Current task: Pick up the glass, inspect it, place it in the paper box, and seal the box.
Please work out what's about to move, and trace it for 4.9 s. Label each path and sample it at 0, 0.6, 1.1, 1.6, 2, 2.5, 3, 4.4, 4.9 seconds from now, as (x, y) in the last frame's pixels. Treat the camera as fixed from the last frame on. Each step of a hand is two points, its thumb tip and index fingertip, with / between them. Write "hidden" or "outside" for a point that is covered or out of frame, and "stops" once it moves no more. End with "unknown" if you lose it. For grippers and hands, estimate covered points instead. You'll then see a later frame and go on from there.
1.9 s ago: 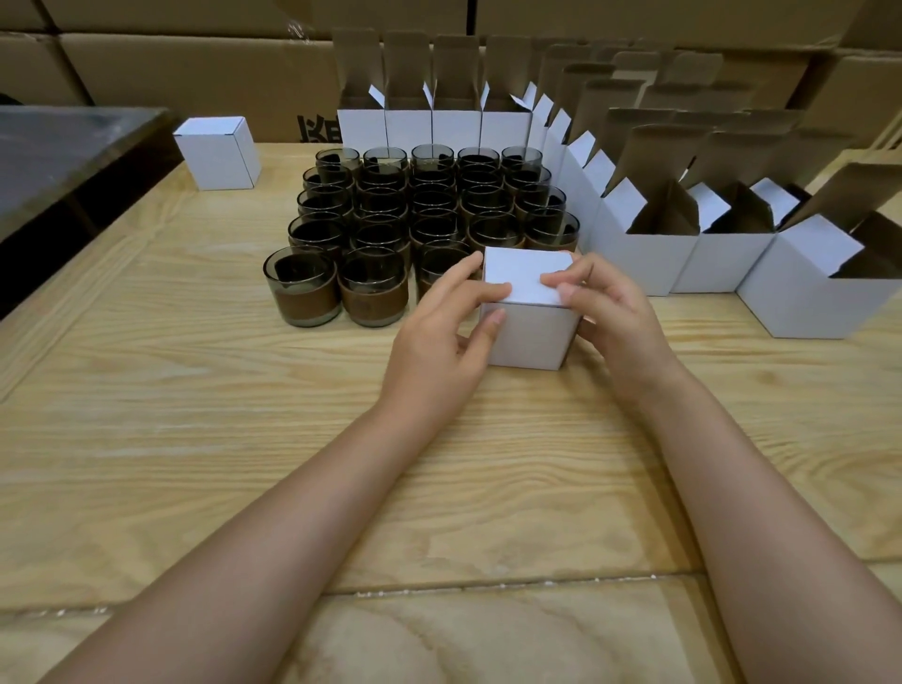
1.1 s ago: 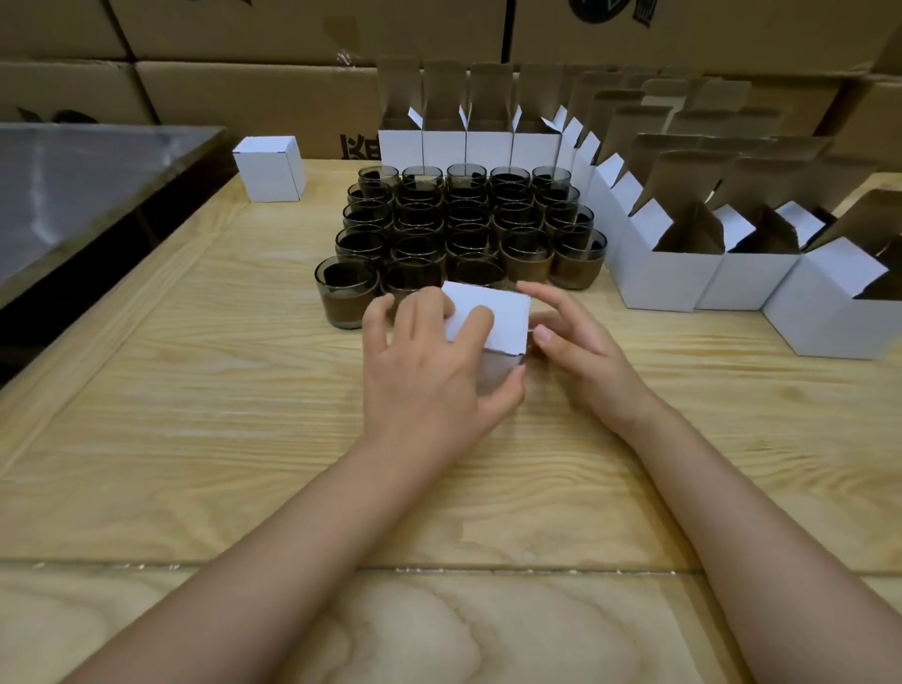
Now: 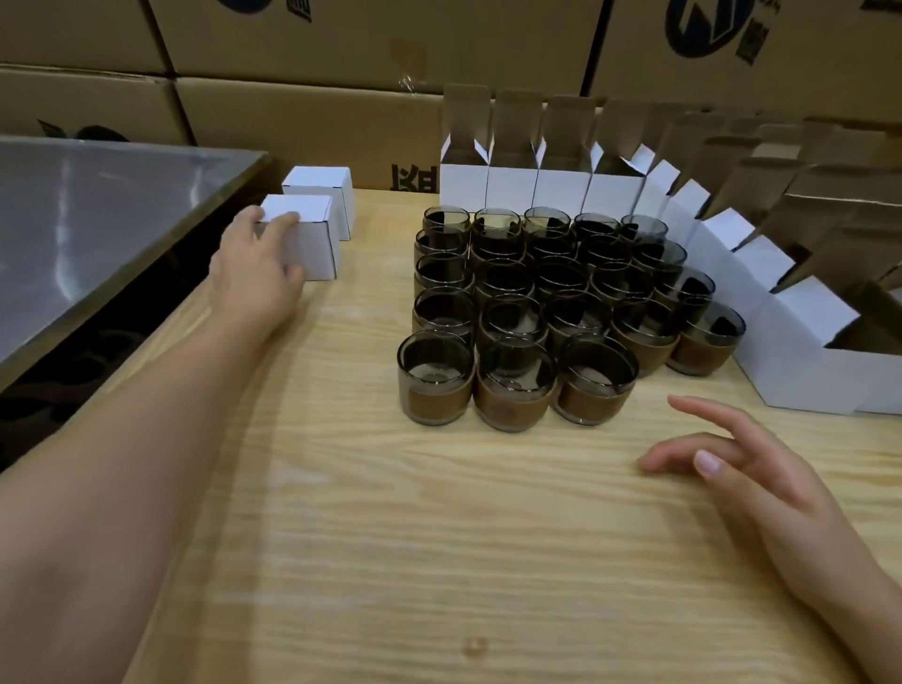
smoked glass with brown sleeve: (595, 381) (595, 381) (595, 381) (595, 381) (591, 377) (634, 424) (646, 402) (638, 414) (644, 408)
left hand: (291, 265)/(285, 212) (295, 256)/(285, 184) (522, 324)/(557, 333) (573, 408)/(600, 426) (566, 409)/(599, 427) (572, 404)/(606, 400) (613, 445)/(622, 358) (642, 466)/(612, 377) (632, 455)/(625, 385)
right hand: (700, 458)/(671, 399) (700, 456)/(667, 404) (684, 448)/(658, 430) (638, 447)/(647, 383) (557, 392)/(616, 336) (589, 449)/(634, 388) (596, 429)/(663, 363) (674, 382)/(648, 363) (618, 465)/(643, 363)

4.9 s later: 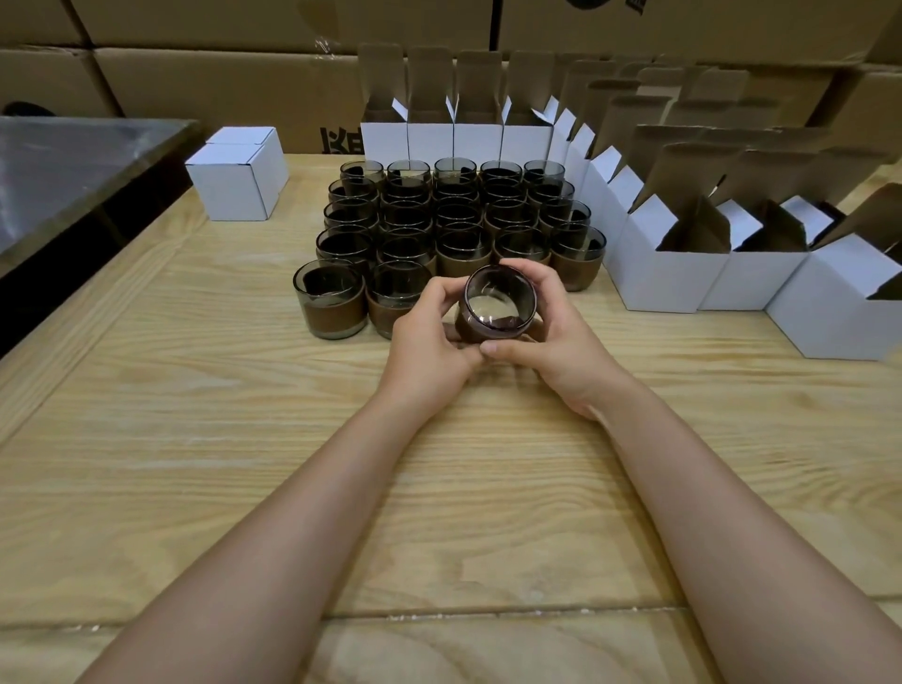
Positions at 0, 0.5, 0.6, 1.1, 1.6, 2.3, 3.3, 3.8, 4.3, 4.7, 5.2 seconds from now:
left hand: (498, 349)/(480, 286) (498, 356)/(484, 286) (502, 359)/(494, 289) (513, 349)/(475, 280) (505, 352)/(472, 288) (517, 336)/(484, 274) (531, 355)/(504, 254) (520, 354)/(496, 264) (513, 364)/(497, 269) (523, 341)/(491, 260) (521, 337)/(486, 256)
right hand: (481, 355)/(496, 268) (460, 310)/(510, 273) (473, 290)/(518, 276) (525, 275)/(494, 259) (487, 337)/(489, 260) (491, 330)/(500, 253) (530, 258)/(487, 296) (509, 252)/(491, 289) (451, 324)/(483, 296) (485, 330)/(479, 292) (516, 284)/(484, 294)

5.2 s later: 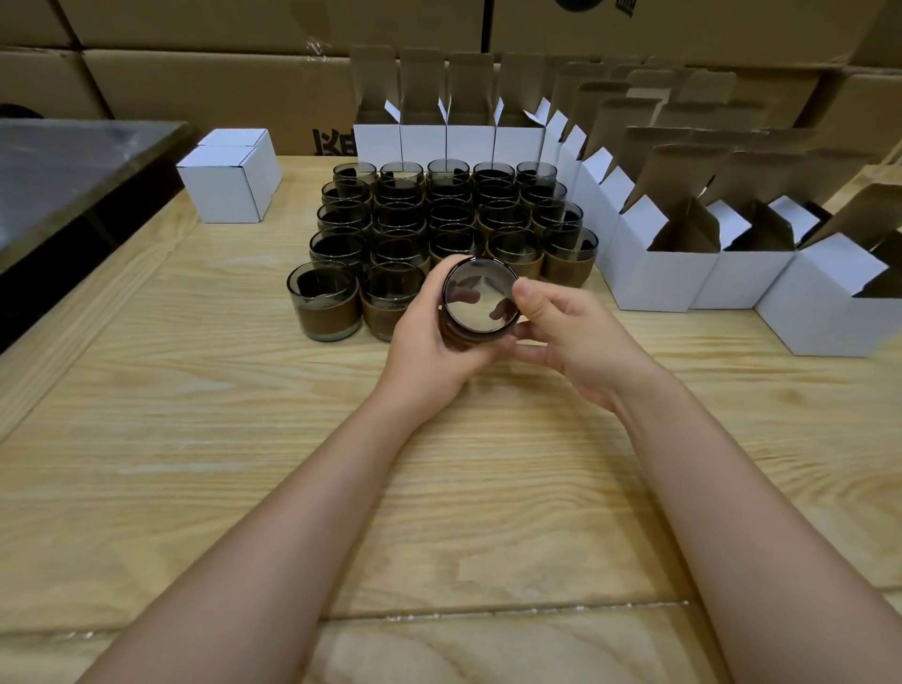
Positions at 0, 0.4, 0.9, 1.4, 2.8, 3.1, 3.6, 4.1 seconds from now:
smoked glass with brown sleeve: (478, 302) (494, 308) (496, 310) (487, 308) (492, 293) (489, 291) (496, 292) (490, 287)
left hand: (515, 338)/(480, 258) (516, 353)/(483, 267) (503, 358)/(489, 269) (507, 351)/(488, 262) (524, 338)/(471, 251) (499, 340)/(451, 262) (503, 341)/(458, 255) (496, 324)/(467, 244)
right hand: (510, 286)/(478, 295) (508, 256)/(489, 292) (450, 313)/(490, 270) (524, 257)/(487, 271) (485, 285)/(499, 251) (446, 310)/(506, 265) (451, 305)/(520, 269) (477, 295)/(480, 278)

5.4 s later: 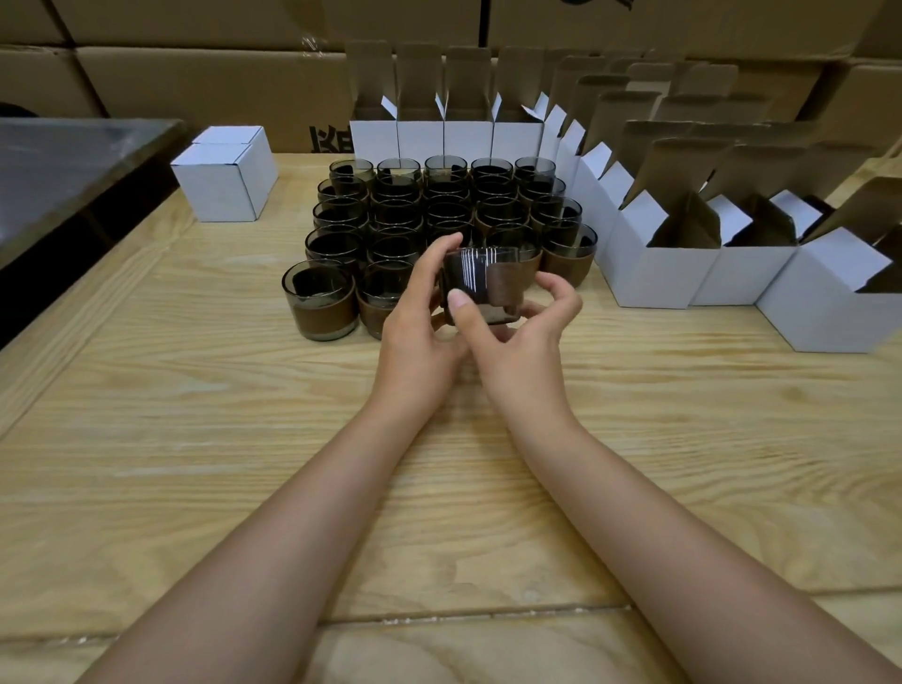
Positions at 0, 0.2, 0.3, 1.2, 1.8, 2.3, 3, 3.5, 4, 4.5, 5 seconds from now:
left hand: (487, 321)/(462, 235) (475, 319)/(461, 232) (490, 326)/(454, 225) (480, 322)/(458, 236) (484, 327)/(445, 221) (478, 328)/(465, 246) (492, 326)/(465, 235) (481, 325)/(464, 245) (497, 332)/(457, 228) (493, 331)/(467, 241) (507, 334)/(466, 257)
right hand: (448, 298)/(523, 271) (447, 305)/(517, 282) (456, 302)/(515, 284) (447, 295)/(528, 264) (499, 290)/(507, 274) (448, 292)/(524, 269) (491, 292)/(504, 273) (458, 289)/(533, 267) (484, 279)/(520, 274) (482, 288)/(519, 268) (481, 290)/(517, 250)

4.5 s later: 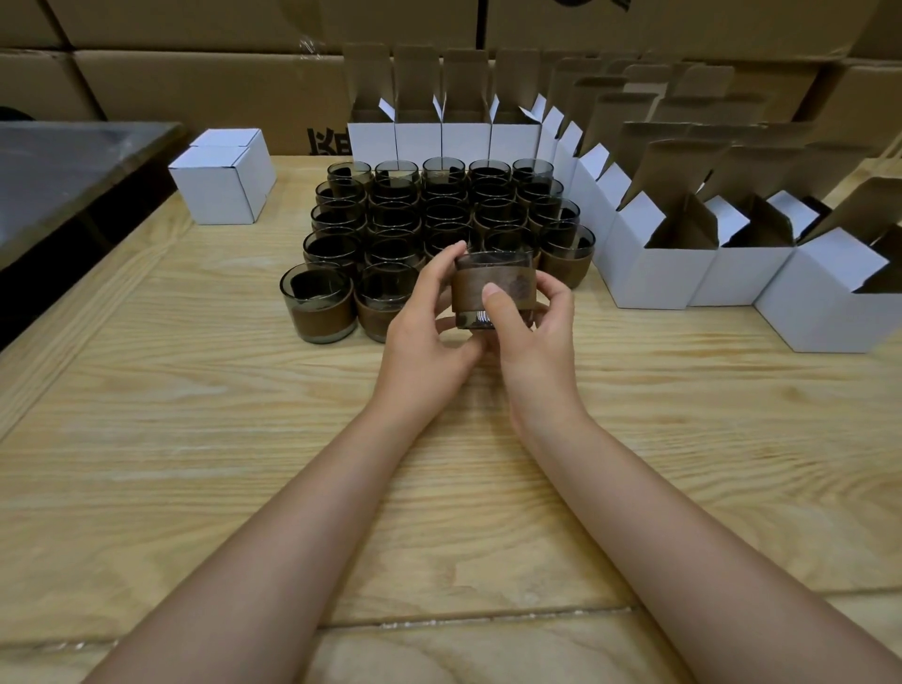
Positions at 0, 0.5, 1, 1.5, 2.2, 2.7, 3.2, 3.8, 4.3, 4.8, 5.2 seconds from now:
smoked glass with brown sleeve: (493, 290) (491, 292) (491, 304) (484, 310) (491, 299) (478, 302) (488, 298) (481, 309) (485, 292) (486, 311) (485, 315)
left hand: (491, 332)/(465, 243) (506, 336)/(464, 259) (508, 355)/(471, 263) (486, 347)/(470, 272) (516, 349)/(468, 260) (508, 350)/(458, 275) (517, 347)/(464, 258) (503, 348)/(464, 274) (508, 334)/(465, 261) (507, 340)/(472, 274) (501, 346)/(446, 266)
right hand: (480, 290)/(517, 269) (479, 292)/(515, 251) (534, 275)/(524, 279) (520, 282)/(513, 282) (542, 266)/(521, 267) (531, 264)/(505, 270) (530, 270)/(517, 269) (534, 268)/(519, 284) (524, 263)/(511, 248) (517, 283)/(507, 276) (502, 295)/(508, 280)

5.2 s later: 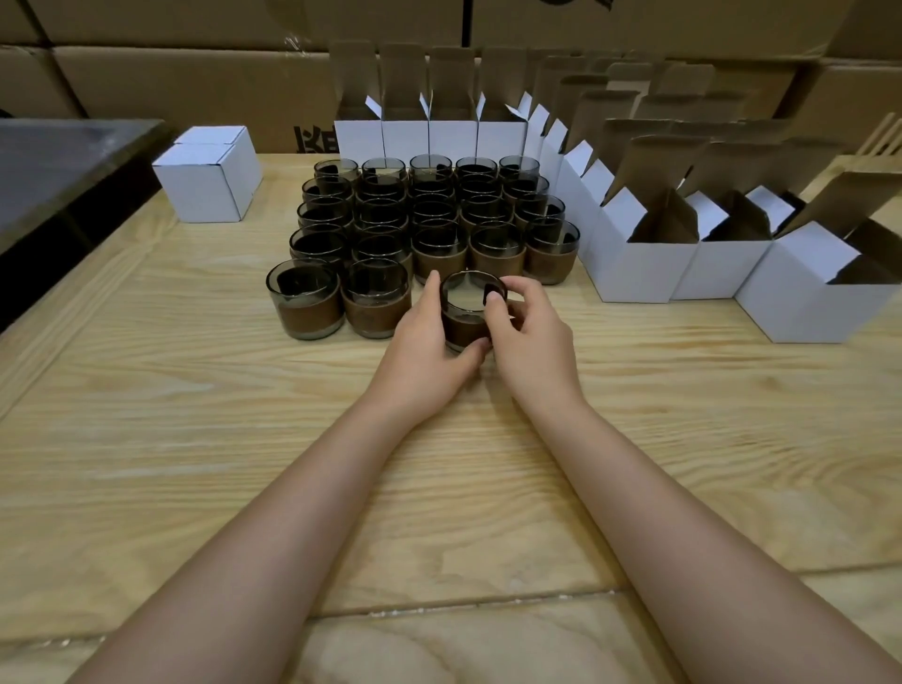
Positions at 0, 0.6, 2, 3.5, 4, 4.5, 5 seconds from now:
smoked glass with brown sleeve: (471, 309) (471, 306) (471, 306) (471, 306) (471, 306) (458, 307) (488, 204)
open white paper box: (812, 281) (812, 281) (585, 327) (589, 356) (576, 364) (578, 364) (538, 320)
left hand: (488, 341)/(433, 262) (491, 330)/(447, 243) (498, 347)/(555, 292) (566, 387)/(564, 313) (552, 353)/(542, 337) (545, 353)/(539, 337) (509, 325)/(498, 316)
right hand: (488, 289)/(493, 275) (787, 254)/outside (552, 334)/(597, 278) (655, 335)/(614, 270) (507, 228)/(501, 188) (437, 306)/(429, 261) (466, 165)/(455, 121)

